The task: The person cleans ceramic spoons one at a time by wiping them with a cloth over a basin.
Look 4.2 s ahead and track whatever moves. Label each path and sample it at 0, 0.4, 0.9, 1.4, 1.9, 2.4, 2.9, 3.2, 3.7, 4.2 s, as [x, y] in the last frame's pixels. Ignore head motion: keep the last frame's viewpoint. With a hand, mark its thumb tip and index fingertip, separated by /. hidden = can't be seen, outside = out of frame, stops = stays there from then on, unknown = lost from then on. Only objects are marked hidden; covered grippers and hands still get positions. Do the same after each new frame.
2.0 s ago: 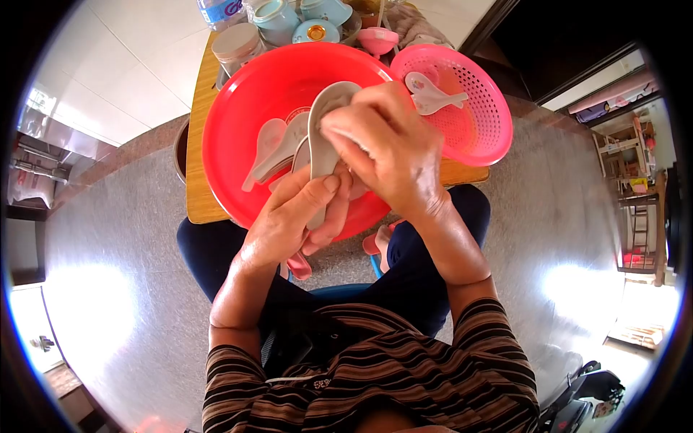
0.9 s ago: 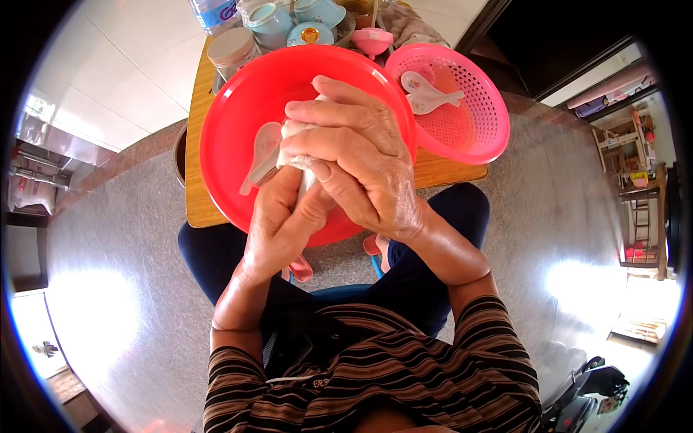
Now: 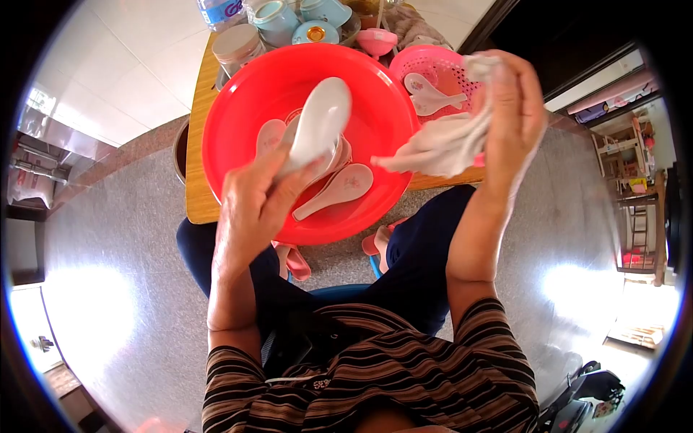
white cloth: [446, 139] [455, 151] [453, 149] [463, 142] [369, 167] [490, 192] [315, 147] [347, 132] [335, 136] [343, 136]
white ceramic spoon: [316, 128] [291, 133] [296, 135] [289, 138] stops
white ceramic spoon: [435, 103] [435, 103] [429, 105] [447, 69] [268, 143] [367, 167] [279, 127] [324, 178] [320, 174] [308, 174]
left hand: [310, 175]/[306, 156] [280, 156]/[278, 136] [281, 160]/[277, 147] [313, 155]/[309, 136] [287, 136]/[321, 123] [370, 189]/[382, 172] [292, 167]/[314, 141] [336, 178]/[351, 150] [328, 166]/[350, 167] [333, 166]/[329, 146]
right hand: [494, 66]/[477, 61] [449, 107]/[447, 81] [440, 127]/[440, 105] [448, 87]/[454, 83] [335, 169]/[334, 151] [610, 176]/[573, 159] [313, 163]/[297, 129] [343, 128]/[341, 109] [341, 124]/[343, 111] [351, 126]/[361, 84]

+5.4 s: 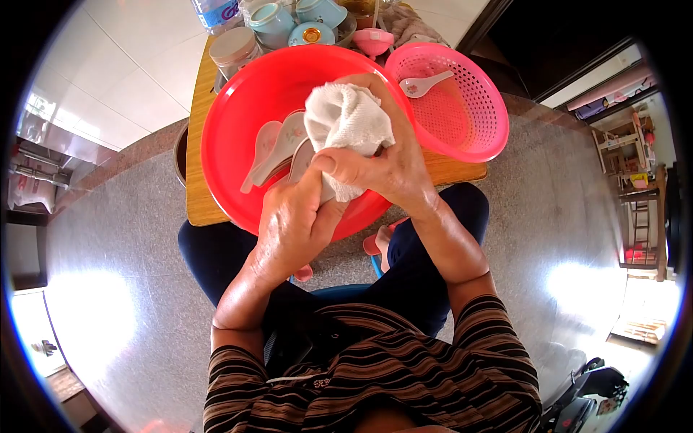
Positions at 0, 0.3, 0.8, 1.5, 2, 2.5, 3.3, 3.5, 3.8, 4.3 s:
white cloth: [346, 124] [369, 132] [434, 77] [432, 103] [463, 89] [360, 122] [385, 119] [398, 106] [359, 137] [360, 126]
white ceramic spoon: [328, 186] [344, 184] [311, 136] [263, 129] [261, 137] [259, 147] stops
white ceramic spoon: [422, 84] [422, 84] [418, 87] [416, 89] [458, 45] [324, 117] [323, 129] [322, 115] [321, 172] [316, 146]
left hand: [350, 193]/[339, 166] [360, 206]/[346, 180] [327, 169]/[309, 142] [261, 155]/[261, 140] [279, 147]/[276, 134] [333, 176]/[344, 160] [300, 147]/[330, 171] [291, 141]/[323, 139] [333, 175]/[340, 150] [322, 174]/[325, 141]
right hand: [313, 159]/[331, 94] [344, 124]/[336, 129] [418, 60]/[412, 62] [427, 98]/[421, 74] [440, 77]/[437, 55] [332, 126]/[339, 97] [354, 104]/[362, 79] [370, 95]/[377, 71] [335, 124]/[326, 100] [322, 137]/[333, 80]

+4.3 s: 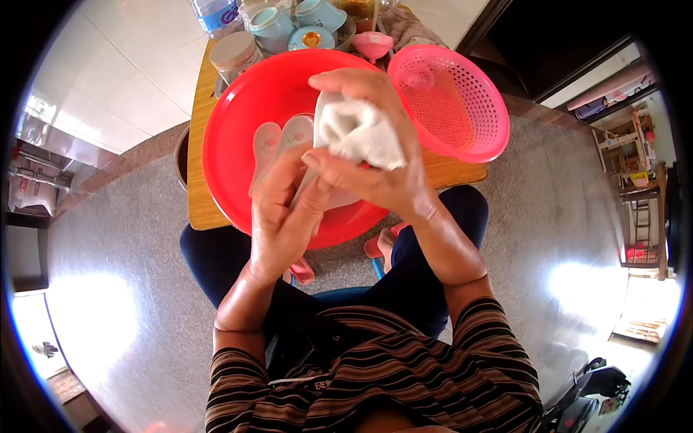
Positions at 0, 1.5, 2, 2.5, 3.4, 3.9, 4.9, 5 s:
white cloth: [360, 132] [436, 85] [441, 80] [419, 97] [512, 101] [496, 98] [425, 73] [424, 83]
white ceramic spoon: [316, 152] [271, 141] [277, 135] [272, 138] [264, 144] stops
left hand: [323, 179]/[325, 146] [278, 160]/[268, 138] [294, 167]/[282, 126] [303, 162]/[294, 149] [229, 130]/[208, 100] [221, 148]/[224, 130] [250, 130]/[238, 116] [292, 152]/[274, 145]
right hand: [322, 143]/[332, 86] [422, 87]/[439, 81] [436, 64]/[448, 58] [405, 86]/[421, 68] [520, 84]/[527, 81] [499, 81]/[509, 78] [429, 46]/[434, 28] [423, 59]/[428, 39]

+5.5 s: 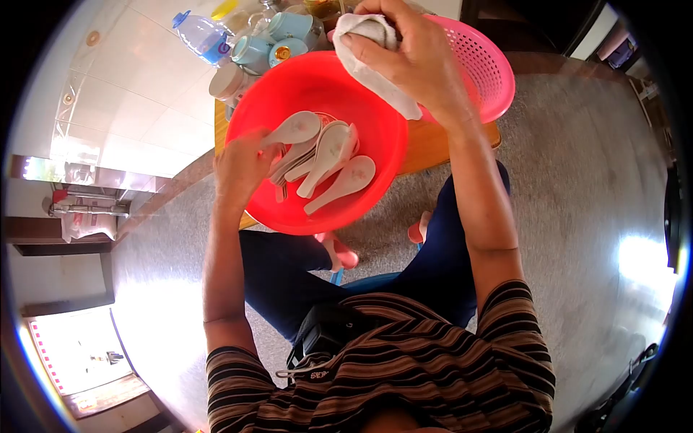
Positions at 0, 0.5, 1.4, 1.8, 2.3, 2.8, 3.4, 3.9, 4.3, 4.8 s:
white cloth: [370, 56] [355, 53] [273, 114] [289, 96] [303, 74] [287, 92] [296, 103] [282, 110] [311, 88] [443, 72]
white ceramic spoon: [290, 130] [280, 95] [249, 131] [239, 124] [223, 126] [284, 149] [298, 154] [262, 141] [271, 138] [431, 68]
white ceramic spoon: [297, 155] [297, 155] [297, 155] [297, 155] [297, 155] [297, 155] [297, 155] [297, 155] [297, 155] [294, 139]
left hand: [281, 143]/[269, 142] [264, 104]/[260, 115] [265, 155]/[286, 162] [246, 144]/[274, 158] [222, 142]/[255, 147] [290, 179]/[285, 160] [308, 187]/[300, 167] [295, 172]/[284, 156] [304, 169]/[286, 136] [308, 169]/[291, 166]
right hand: [342, 28]/outside [343, 29]/[349, 16] [282, 130]/[252, 118] [293, 104]/[275, 83] [293, 77]/[297, 47] [266, 123]/[263, 101] [272, 109]/[273, 108] [252, 136]/[250, 95] [281, 114]/[275, 68] [439, 78]/[442, 52]

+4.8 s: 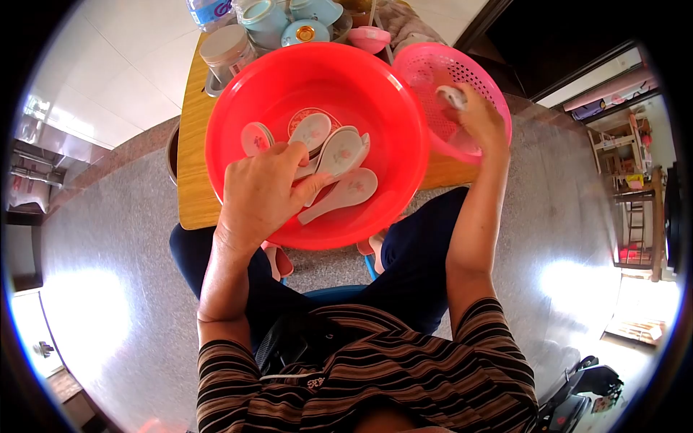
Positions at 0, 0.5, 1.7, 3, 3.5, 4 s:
white cloth: [453, 104] [446, 101] [366, 99] [380, 93] [346, 115] [341, 136]
white ceramic spoon: [444, 97] [437, 109] [443, 120] stops
white ceramic spoon: [309, 134] [305, 136] [323, 126] [303, 108] [317, 176] [297, 181]
left hand: [321, 174]/[298, 166] [323, 186]/[299, 180] [303, 144]/[303, 148] [274, 128]/[313, 161] [340, 182]/[337, 151] [330, 183]/[321, 139]
right hand: [448, 108]/[457, 86] [440, 103]/[447, 85] [343, 112]/[343, 68] [363, 106]/[370, 59] [327, 121]/[323, 82] [324, 149]/[311, 95]

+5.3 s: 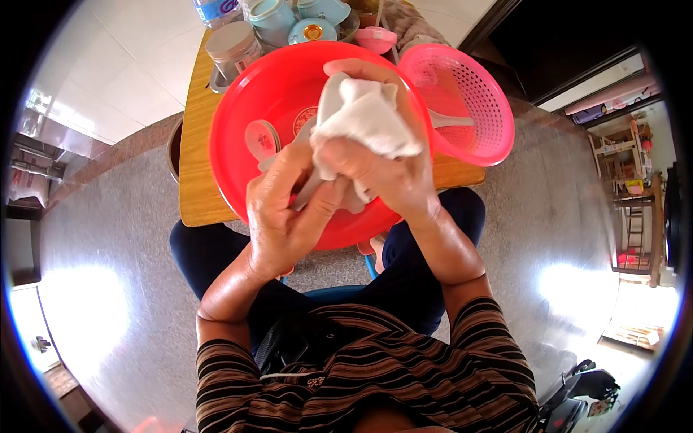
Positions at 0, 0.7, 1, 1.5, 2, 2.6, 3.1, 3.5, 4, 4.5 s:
white cloth: [366, 124] [398, 117] [515, 84] [438, 110] [447, 91] [427, 83] [435, 95] [403, 105] [403, 103] [369, 111]
white ceramic spoon: [323, 146] [363, 119] [480, 92] [435, 107] hidden hidden hidden hidden hidden [459, 133]
white ceramic spoon: [271, 161] [271, 161] [271, 161] [318, 134] [311, 138] [301, 128] [335, 117] [333, 133] [350, 135] [322, 140]
left hand: [342, 185]/[333, 157] [358, 187]/[355, 140] [331, 167]/[326, 138] [304, 164]/[296, 150] [292, 157]/[280, 147] [281, 135]/[269, 133] [293, 132]/[303, 133] [316, 152]/[329, 140] [336, 171]/[354, 153] [321, 149]/[352, 165]
right hand: [325, 148]/[337, 71] [346, 133]/[362, 58] [488, 72]/[522, 41] [443, 116]/[439, 111] [435, 78]/[452, 61] [413, 79]/[428, 60] [429, 78]/[425, 61] [375, 116]/[378, 79] [379, 107]/[382, 78] [350, 122]/[348, 86]

